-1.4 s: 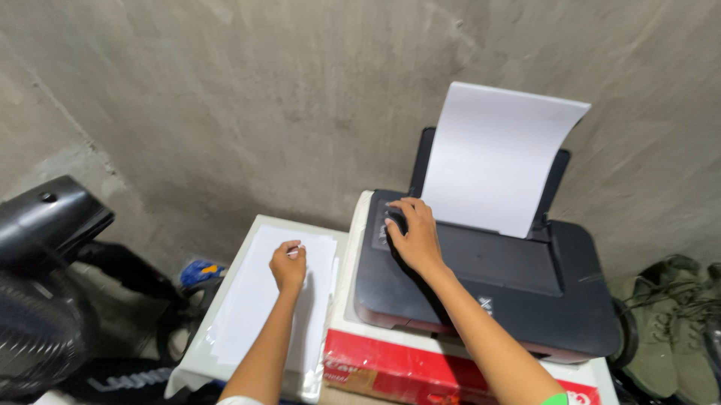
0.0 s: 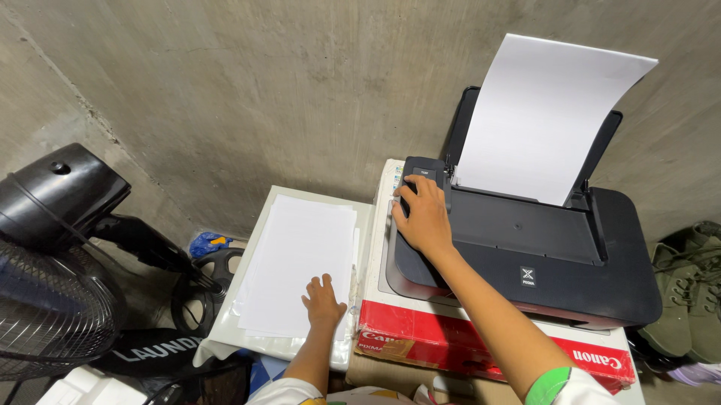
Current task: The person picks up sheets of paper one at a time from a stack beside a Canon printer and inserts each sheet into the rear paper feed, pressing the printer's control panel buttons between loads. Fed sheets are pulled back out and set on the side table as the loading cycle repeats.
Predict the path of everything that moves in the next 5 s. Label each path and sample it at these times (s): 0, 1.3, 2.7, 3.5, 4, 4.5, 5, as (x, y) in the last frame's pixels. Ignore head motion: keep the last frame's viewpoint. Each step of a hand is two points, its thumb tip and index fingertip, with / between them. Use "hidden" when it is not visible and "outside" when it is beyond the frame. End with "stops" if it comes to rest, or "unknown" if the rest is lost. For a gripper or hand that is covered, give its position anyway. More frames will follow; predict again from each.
left hand: (341, 308)/(326, 279) (343, 309)/(327, 282) (329, 293)/(324, 302) (272, 306)/(260, 297) (265, 308)/(264, 295) (293, 319)/(290, 295) (294, 320)/(294, 298)
right hand: (394, 206)/(397, 198) (396, 204)/(398, 197) (385, 215)/(384, 204) (346, 288)/(344, 282) (333, 294)/(351, 274) (301, 323)/(299, 310) (300, 319)/(299, 310)

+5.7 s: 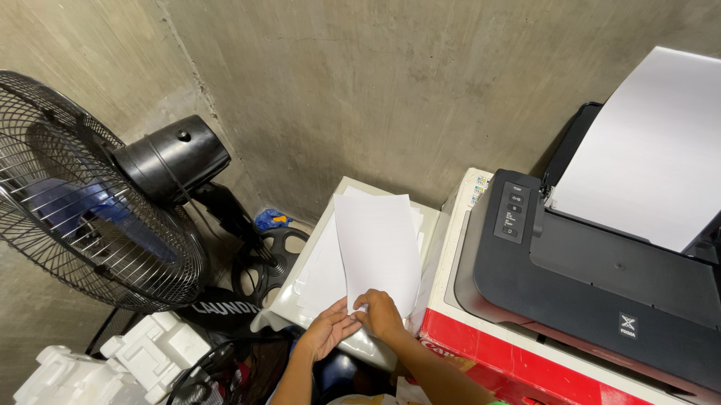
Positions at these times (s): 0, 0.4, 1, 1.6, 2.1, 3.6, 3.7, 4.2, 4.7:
white paper sheet: (377, 250) (377, 250) (377, 251) (370, 255) (358, 249) (657, 177) (669, 166) (706, 128) (709, 127)
left hand: (345, 310)/(350, 300) (345, 309)/(352, 300) (348, 307)/(350, 298) (342, 292)/(343, 293) (345, 291)/(346, 286) (585, 153)/(584, 153) (586, 154)/(587, 150) (602, 133)/(605, 130) (600, 127)/(607, 123)
right hand: (355, 316)/(357, 309) (352, 318)/(358, 309) (356, 310)/(357, 309) (345, 319)/(346, 318) (393, 241)/(398, 232) (705, 207)/(704, 221) (717, 202)/(717, 206) outside outside

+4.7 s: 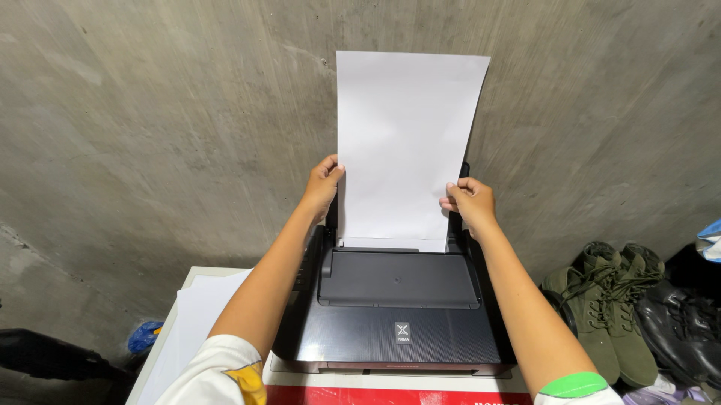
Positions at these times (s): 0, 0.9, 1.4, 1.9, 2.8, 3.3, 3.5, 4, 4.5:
white paper sheet: (404, 146) (395, 186) (398, 186) (397, 185) (426, 165) stops
white paper sheet: (206, 328) (206, 328) (206, 328) (206, 328) (206, 328) (194, 350) (193, 351) (184, 346) (183, 345)
left hand: (342, 165)/(350, 160) (336, 185)/(335, 162) (341, 195)/(334, 176) (333, 209)/(333, 195) (244, 382)/(246, 370) (264, 392)/(263, 383) (257, 386)/(259, 389) (238, 383)/(237, 385) (224, 395)/(226, 385)
right hand: (450, 183)/(449, 187) (448, 202)/(453, 193) (443, 207)/(448, 203) (440, 213)/(449, 205) (244, 289)/(240, 275) (245, 293)/(245, 281) (245, 293)/(246, 283) (218, 346)/(231, 328) (266, 366)/(260, 375)

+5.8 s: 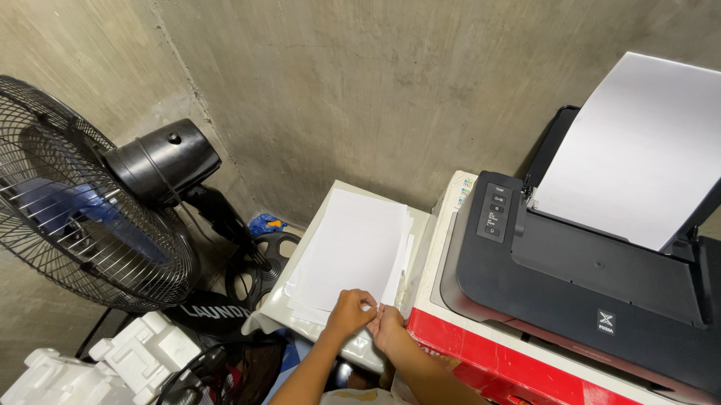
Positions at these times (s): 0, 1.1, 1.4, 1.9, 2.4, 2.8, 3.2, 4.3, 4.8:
white paper sheet: (356, 251) (373, 224) (446, 209) (566, 194) (622, 186) (695, 129) (710, 130) (674, 147) (662, 165)
left hand: (375, 310)/(373, 306) (352, 260)/(357, 270) (394, 229)/(399, 224) (487, 203)/(484, 182) (536, 200)/(538, 185) (580, 134)/(585, 126) (592, 126)/(595, 120) (579, 134)/(580, 124) (579, 142)/(576, 116)
right hand: (384, 307)/(377, 305) (405, 236)/(407, 227) (505, 226)/(498, 221) (604, 256)/(606, 249) (650, 249)/(658, 251) (703, 208)/(696, 214) (711, 211)/(699, 219) (691, 220)/(682, 224) (682, 216)/(695, 206)

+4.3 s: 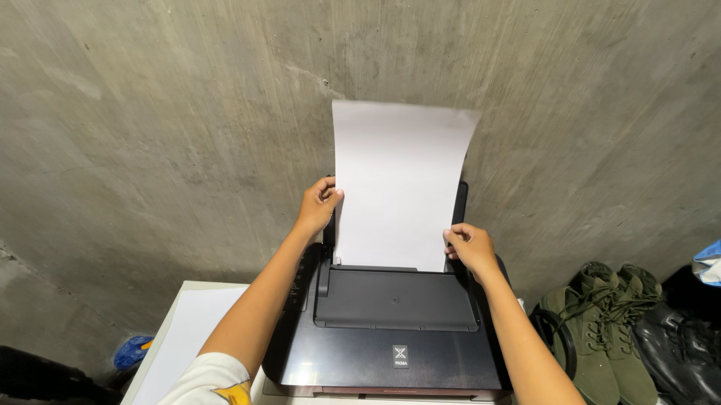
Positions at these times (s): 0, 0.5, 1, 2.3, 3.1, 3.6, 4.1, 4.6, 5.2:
white paper sheet: (398, 187) (397, 202) (394, 201) (394, 205) (396, 192) stops
left hand: (342, 191)/(344, 182) (343, 197)/(336, 177) (343, 205)/(334, 182) (336, 218)/(333, 198) (277, 235)/(271, 224) (228, 352)/(226, 342) outside/(246, 391) outside/(252, 398) outside
right hand: (445, 231)/(445, 234) (438, 230)/(449, 217) (447, 198)/(474, 159) (436, 211)/(451, 203) (395, 238)/(409, 217) (268, 290)/(268, 275) (265, 290)/(267, 282) (269, 287)/(270, 286) (271, 287)/(272, 286)

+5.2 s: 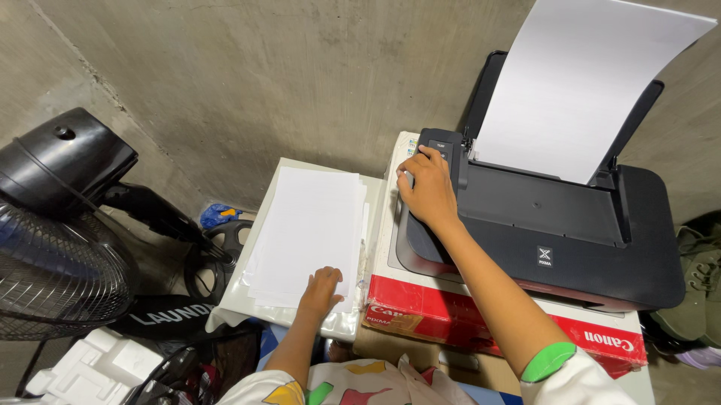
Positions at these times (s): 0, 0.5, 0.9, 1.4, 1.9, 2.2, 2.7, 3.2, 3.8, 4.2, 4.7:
white paper sheet: (309, 236) (313, 228) (383, 170) (470, 176) (547, 111) (582, 91) (621, 58) (583, 87) (559, 109) (560, 110) (588, 106)
left hand: (340, 300)/(338, 281) (338, 242)/(336, 246) (429, 198)/(428, 192) (402, 170)/(372, 154) (481, 101)/(474, 78) (505, 69)/(505, 56) (544, 27)/(547, 13) (515, 67)/(517, 55) (480, 94)/(474, 71) (484, 108)/(477, 89) (513, 67)/(522, 12)
right hand: (402, 175)/(401, 174) (383, 186)/(383, 181) (389, 166)/(407, 153) (518, 161)/(515, 155) (593, 141)/(589, 141) (616, 135)/(613, 136) (641, 117)/(635, 122) (606, 144)/(603, 147) (594, 151)/(614, 138) (583, 149)/(601, 141) (654, 105)/(720, 56)

